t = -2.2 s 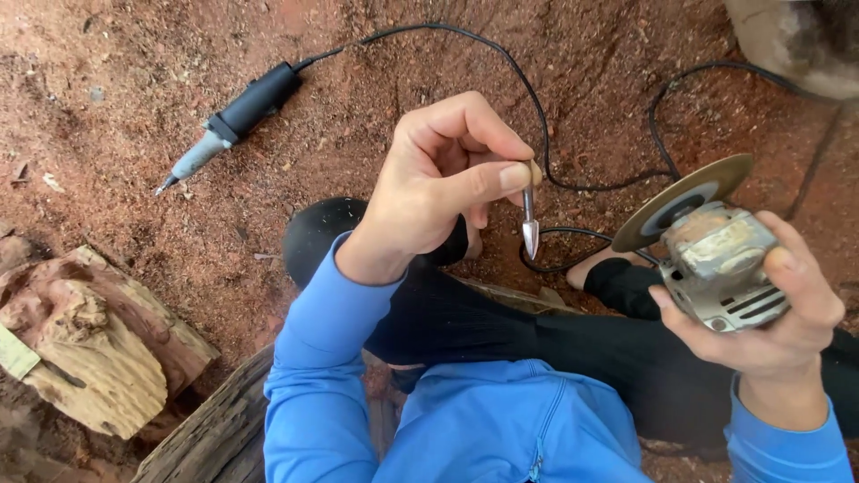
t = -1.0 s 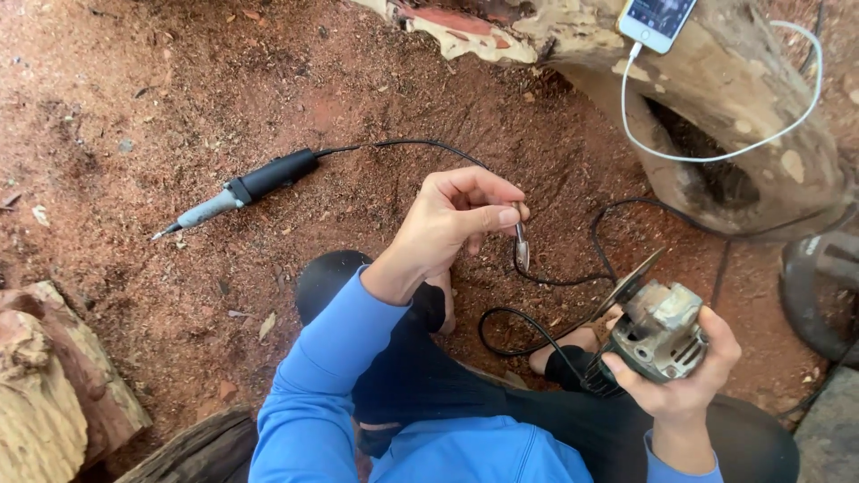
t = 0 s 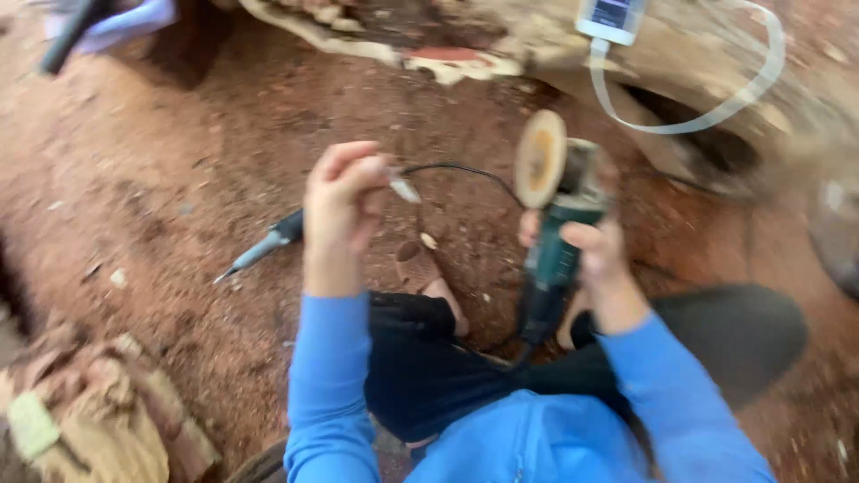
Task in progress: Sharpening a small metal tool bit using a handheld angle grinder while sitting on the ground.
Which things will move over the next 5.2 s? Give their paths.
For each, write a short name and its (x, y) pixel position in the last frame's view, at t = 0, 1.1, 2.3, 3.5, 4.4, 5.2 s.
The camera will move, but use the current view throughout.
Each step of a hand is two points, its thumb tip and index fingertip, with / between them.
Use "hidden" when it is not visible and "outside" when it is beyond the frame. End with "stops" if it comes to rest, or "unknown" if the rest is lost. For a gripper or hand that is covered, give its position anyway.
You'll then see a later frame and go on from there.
small pointed metal tool bit: (400, 185) (416, 196) (424, 206) (418, 206) (426, 207) (430, 213)
angle grinder with disc: (564, 215) (542, 265) (532, 256) (540, 247) (535, 259) (540, 252)
left hand: (375, 165)/(368, 146) (409, 182)/(402, 167) (421, 198)/(413, 188) (413, 195)/(401, 184) (421, 199)/(412, 192) (427, 208)/(419, 201)
right hand: (568, 236)/(545, 188) (551, 293)/(548, 255) (547, 287)/(535, 245) (551, 275)/(547, 232) (551, 290)/(538, 252) (551, 287)/(545, 238)

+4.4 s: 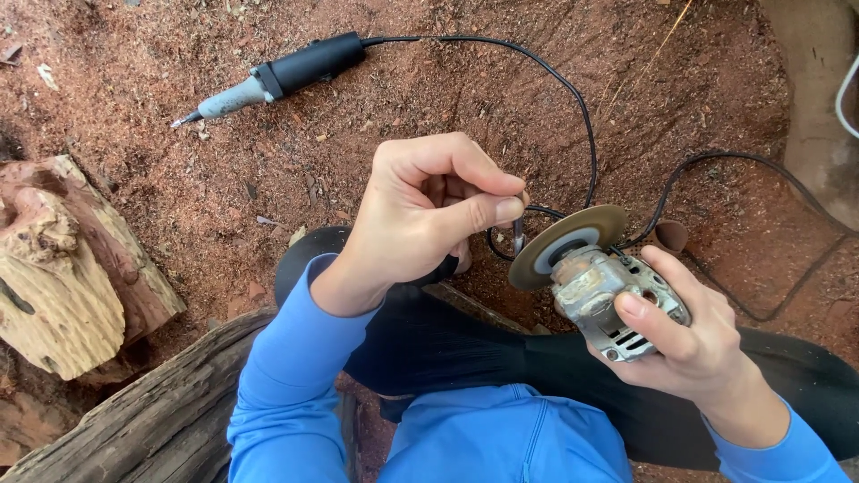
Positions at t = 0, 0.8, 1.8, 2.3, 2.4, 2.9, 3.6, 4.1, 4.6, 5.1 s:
left hand: (511, 210)/(504, 197) (515, 224)/(509, 213) (509, 215)/(502, 204) (513, 222)/(507, 214) (515, 222)/(509, 214) (513, 224)/(511, 216) (507, 205)/(498, 198) (512, 216)/(511, 211) stops
right hand: (598, 322)/(624, 303) (600, 319)/(640, 290) (591, 323)/(615, 306) (593, 321)/(616, 301) (593, 321)/(616, 301) (592, 322)/(617, 300) (593, 321)/(614, 304) (593, 317)/(616, 297) stops

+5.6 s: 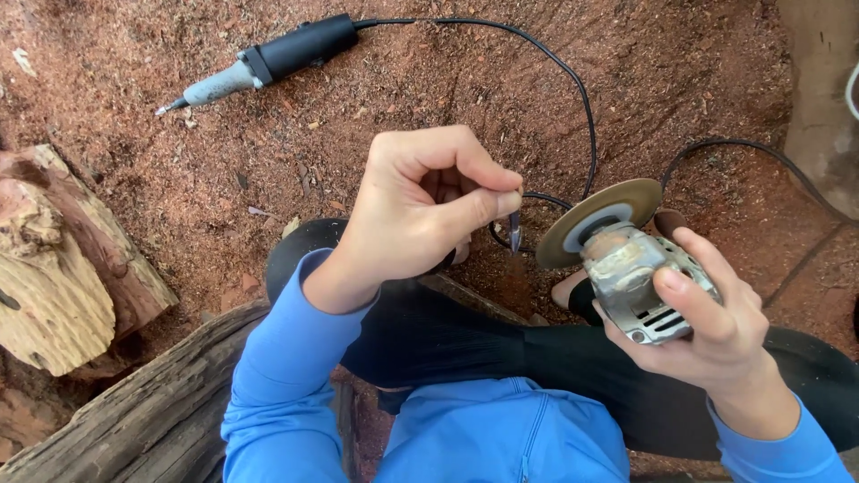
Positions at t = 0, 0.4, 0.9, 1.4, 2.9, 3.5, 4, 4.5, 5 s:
angle grinder with disc: (631, 271) (602, 283) (603, 279) (600, 280) (603, 283) (609, 277) (608, 282) (599, 284) (629, 275)
left hand: (511, 200)/(504, 197) (512, 202)/(506, 194) (515, 213)/(511, 210) (518, 213)/(515, 211) (514, 210)/(513, 202) (514, 210)/(509, 204) (512, 199)/(504, 192) (514, 211)/(513, 206) (509, 209)/(504, 203)
right hand: (613, 297)/(670, 275) (596, 311)/(622, 292) (596, 310)/(624, 286) (592, 312)/(621, 289) (595, 314)/(624, 293) (599, 307)/(630, 283) (598, 313)/(628, 293) (594, 314)/(620, 295) (612, 304)/(671, 280)

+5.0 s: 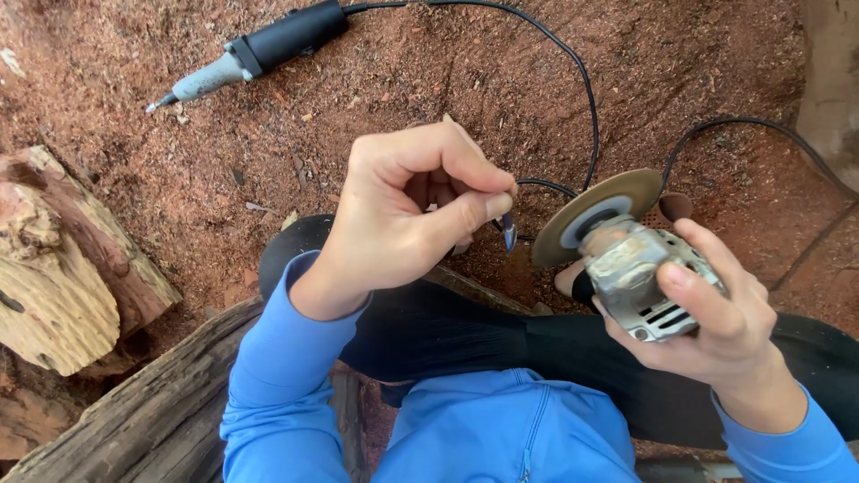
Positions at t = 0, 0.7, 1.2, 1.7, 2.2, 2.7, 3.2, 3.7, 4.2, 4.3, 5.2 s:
small pointed metal tool bit: (507, 224) (516, 223) (502, 217) (507, 214) (507, 214) (507, 209) (491, 201) (498, 193) (503, 195) (503, 193) (513, 197)
angle grinder with disc: (631, 266) (600, 277) (653, 264) (676, 266) (677, 265) (661, 266) (631, 259) (610, 270) stops
left hand: (499, 203)/(494, 198) (507, 209)/(502, 204) (497, 191)/(488, 177) (497, 180)/(487, 163) (495, 174)/(502, 162) (496, 182)/(493, 122) (490, 172)/(484, 146) (495, 165)/(491, 143) (500, 168)/(499, 141) (498, 168)/(496, 138) (509, 170)/(498, 151)
right hand: (614, 295)/(674, 270) (595, 307)/(621, 288) (624, 305)/(690, 263) (639, 303)/(732, 267) (627, 302)/(733, 275) (619, 308)/(720, 275) (612, 290)/(679, 262) (602, 295)/(641, 282) (605, 299)/(649, 288) (605, 299)/(648, 289) (605, 297)/(635, 280)

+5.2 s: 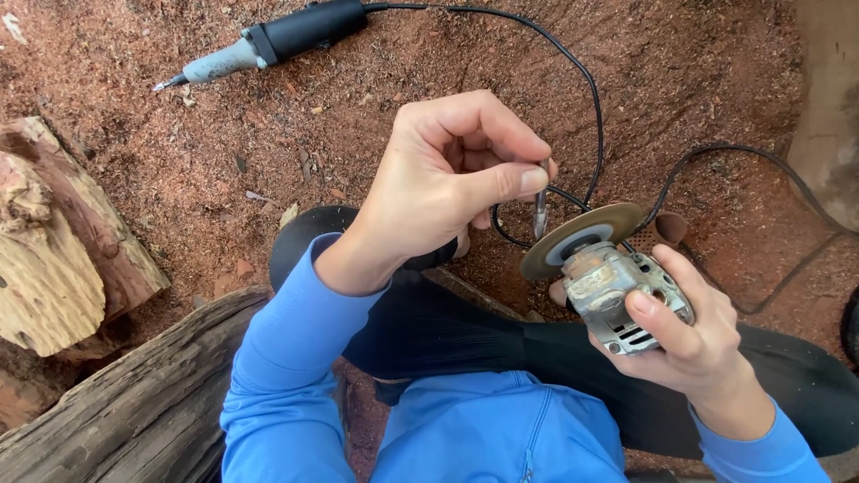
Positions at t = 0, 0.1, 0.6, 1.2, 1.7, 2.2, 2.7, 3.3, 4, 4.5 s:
small pointed metal tool bit: (541, 207) (541, 208) (547, 216) (551, 228) (542, 215) (546, 220) (550, 225) (550, 228) (543, 218) (545, 220)
angle grinder with disc: (609, 286) (610, 286) (608, 283) (621, 281) (629, 285) (607, 290) (609, 288) (614, 287) (634, 282) (610, 286)
left hand: (539, 181)/(531, 162) (540, 180)/(533, 164) (546, 195)/(544, 177) (548, 215)/(551, 199) (542, 193)/(542, 168) (546, 200)/(543, 181) (548, 211)/(550, 194) (549, 213)/(553, 201) (545, 196)/(543, 180) (545, 202)/(547, 185)
right hand: (601, 312)/(637, 297) (600, 312)/(636, 297) (599, 310)/(638, 295) (601, 307)/(665, 287) (612, 310)/(668, 299) (596, 316)/(630, 301) (597, 316)/(636, 297) (599, 315)/(647, 299) (612, 308)/(681, 289) (596, 311)/(635, 296)

